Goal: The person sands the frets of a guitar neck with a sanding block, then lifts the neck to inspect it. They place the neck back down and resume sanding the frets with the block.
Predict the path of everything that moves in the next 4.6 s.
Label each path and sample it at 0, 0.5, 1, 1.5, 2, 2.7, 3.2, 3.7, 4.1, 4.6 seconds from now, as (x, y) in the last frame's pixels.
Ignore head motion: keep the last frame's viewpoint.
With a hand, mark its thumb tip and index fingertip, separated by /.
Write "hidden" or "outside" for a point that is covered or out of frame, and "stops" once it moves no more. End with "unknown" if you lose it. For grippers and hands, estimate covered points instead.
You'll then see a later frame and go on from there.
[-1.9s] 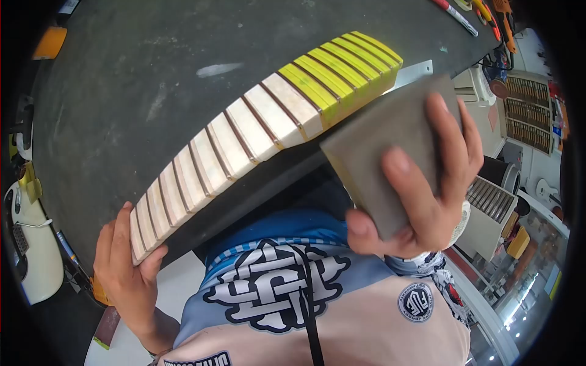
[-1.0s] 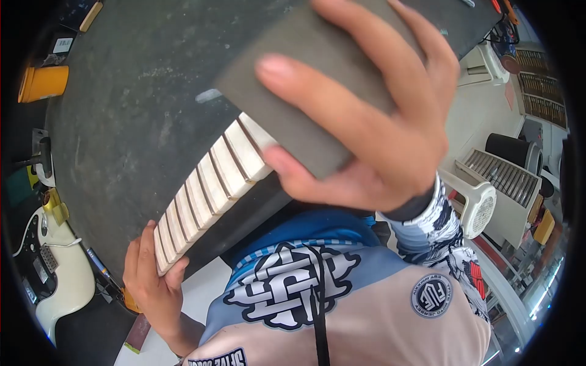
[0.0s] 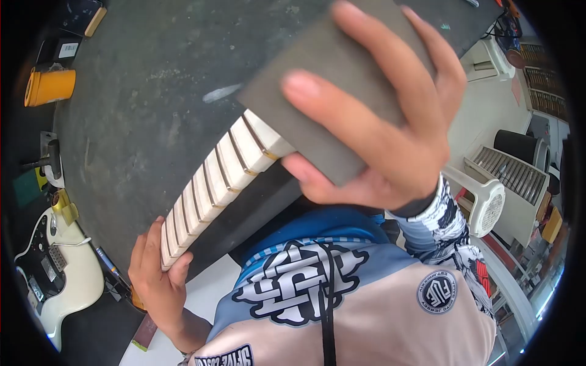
taped guitar neck: (222, 172) (240, 153) (234, 157) (237, 148) (240, 154) (229, 163) (234, 159) (238, 154) (241, 155) (225, 152)
gray sanding block: (337, 90) (391, 134) (368, 104) (400, 150) (374, 119) (346, 95) (307, 57) (390, 124) (400, 144) (421, 193)
right hand: (303, 160)/(301, 83) (338, 204)/(353, 134) (323, 163)/(318, 89) (348, 220)/(371, 163) (324, 172)/(324, 101) (308, 163)/(315, 84) (300, 126)/(283, 48) (349, 182)/(364, 109) (371, 204)/(389, 138) (398, 217)/(420, 186)

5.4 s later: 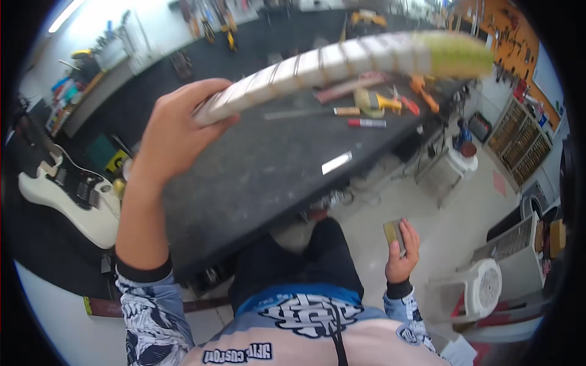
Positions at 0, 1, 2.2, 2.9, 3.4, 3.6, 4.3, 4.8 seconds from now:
taped guitar neck: (311, 69) (220, 183) (238, 195) (238, 196) (243, 197) (242, 200) (241, 202) (236, 203)
gray sanding block: (396, 237) (408, 158) (359, 110) (365, 111) (272, 184) (268, 184) (271, 188) (257, 179)
left hand: (229, 121)/(228, 89) (207, 202)/(196, 189) (221, 190)/(242, 190) (234, 205)/(224, 195) (234, 206)/(225, 198) (234, 212)/(224, 198) stops
right hand: (394, 242)/(401, 225) (429, 163)/(423, 148) (373, 108)/(363, 99) (370, 110)/(374, 97) (259, 213)/(266, 181) (254, 212)/(260, 183) (256, 218)/(263, 187) (245, 202)/(252, 178)

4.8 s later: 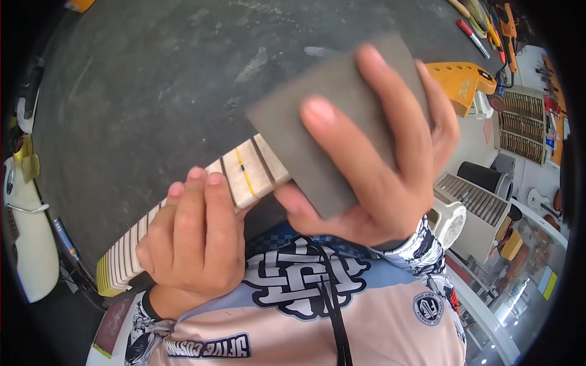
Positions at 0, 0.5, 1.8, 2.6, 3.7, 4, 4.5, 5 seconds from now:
taped guitar neck: (244, 172) (253, 159) (240, 172) (248, 162) (250, 163) (253, 160) (242, 167) (254, 162)
gray sanding block: (341, 124) (372, 155) (350, 119) (366, 146) (370, 162) (380, 177) (347, 123) (392, 206)
right hand: (292, 202)/(325, 120) (313, 234)/(342, 147) (281, 201)/(315, 115) (301, 217)/(338, 132) (317, 218)/(353, 144) (324, 235)/(369, 165) (306, 183)/(330, 106) (338, 270)/(378, 211)

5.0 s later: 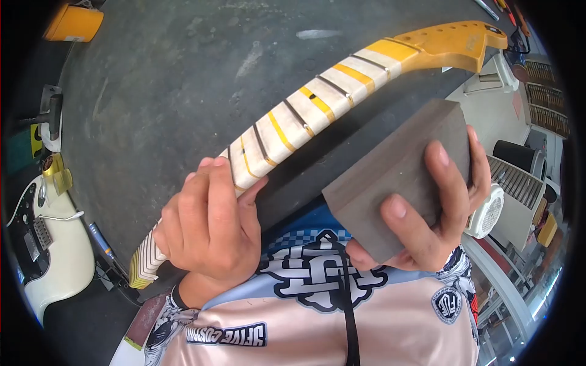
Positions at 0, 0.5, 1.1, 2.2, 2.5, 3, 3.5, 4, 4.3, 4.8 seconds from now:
taped guitar neck: (258, 149) (262, 151) (274, 144) (266, 150) (261, 152) (253, 157) (263, 152) (267, 151) (263, 154) (251, 166)
gray sanding block: (400, 180) (377, 142) (398, 167) (374, 142) (366, 138) (328, 91) (386, 155) (402, 172) (363, 124) (343, 91)
left hand: (256, 174)/(219, 155) (252, 181)/(216, 160) (249, 183)/(215, 163) (251, 183)/(216, 159) (251, 180)/(216, 159) (252, 177)/(218, 159) (243, 179)/(224, 161) (240, 177)/(222, 160) (249, 177)/(223, 159) (251, 182)/(222, 160)
right hand: (347, 254)/(382, 187) (323, 226)/(349, 146) (342, 254)/(376, 186) (315, 219)/(349, 123) (316, 211)/(345, 115) (295, 163)/(300, 83) (339, 230)/(371, 149) (352, 256)/(381, 186) (319, 233)/(341, 125) (294, 194)/(315, 88)

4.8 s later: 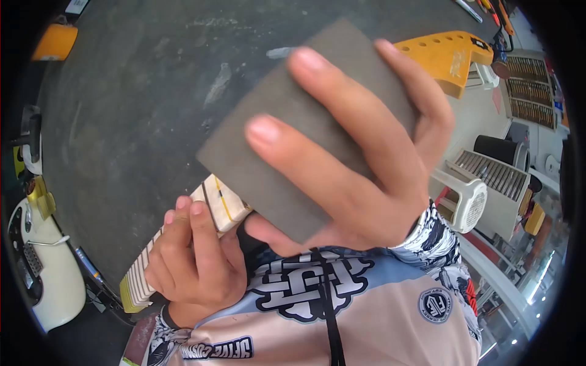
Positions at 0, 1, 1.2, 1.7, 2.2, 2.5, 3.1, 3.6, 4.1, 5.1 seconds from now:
taped guitar neck: (223, 199) (216, 205) (215, 206) (225, 184) (215, 179) (248, 168) (218, 179) (246, 171) (212, 196) (217, 219)
gray sanding block: (309, 130) (339, 146) (342, 145) (358, 155) (344, 156) (380, 197) (315, 169) (377, 186) (338, 144) (331, 142)
left hand: (224, 214)/(193, 197) (231, 211)/(192, 195) (231, 211)/(191, 197) (237, 211)/(190, 197) (231, 216)/(190, 201) (234, 210)/(191, 196) (227, 213)/(190, 201) (238, 209)/(193, 196) (227, 212)/(192, 201) (224, 212)/(196, 201)
right hand: (263, 237)/(278, 131) (283, 243)/(292, 156) (294, 247)/(305, 156) (312, 258)/(316, 168) (296, 248)/(297, 173) (341, 273)/(351, 225) (292, 246)/(281, 189) (333, 272)/(359, 205) (285, 243)/(293, 157) (296, 243)/(297, 168)

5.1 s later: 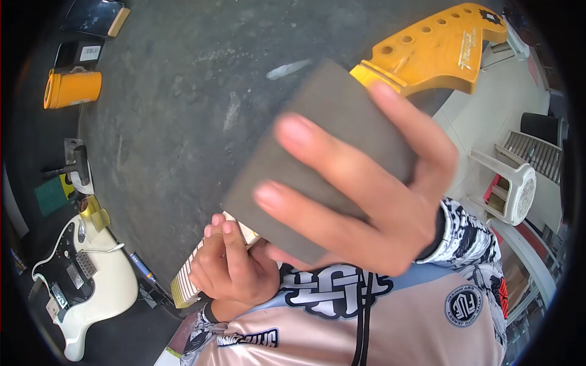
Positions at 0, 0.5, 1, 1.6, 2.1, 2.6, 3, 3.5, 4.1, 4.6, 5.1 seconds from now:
taped guitar neck: (244, 229) (267, 189) (243, 229) (265, 187) (268, 186) (245, 225) (241, 226) (267, 183) (267, 183) (261, 194) (256, 201)
gray sanding block: (320, 162) (360, 191) (327, 169) (379, 204) (376, 206) (319, 150) (316, 150) (370, 200) (377, 211) (348, 194) (380, 230)
right hand: (290, 255)/(287, 191) (326, 275)/(321, 223) (284, 247)/(282, 189) (339, 278)/(342, 233) (336, 276)/(339, 231) (285, 236)/(283, 177) (286, 232)/(287, 176) (331, 272)/(329, 229) (345, 271)/(342, 242) (304, 252)/(306, 202) (334, 285)/(352, 242)

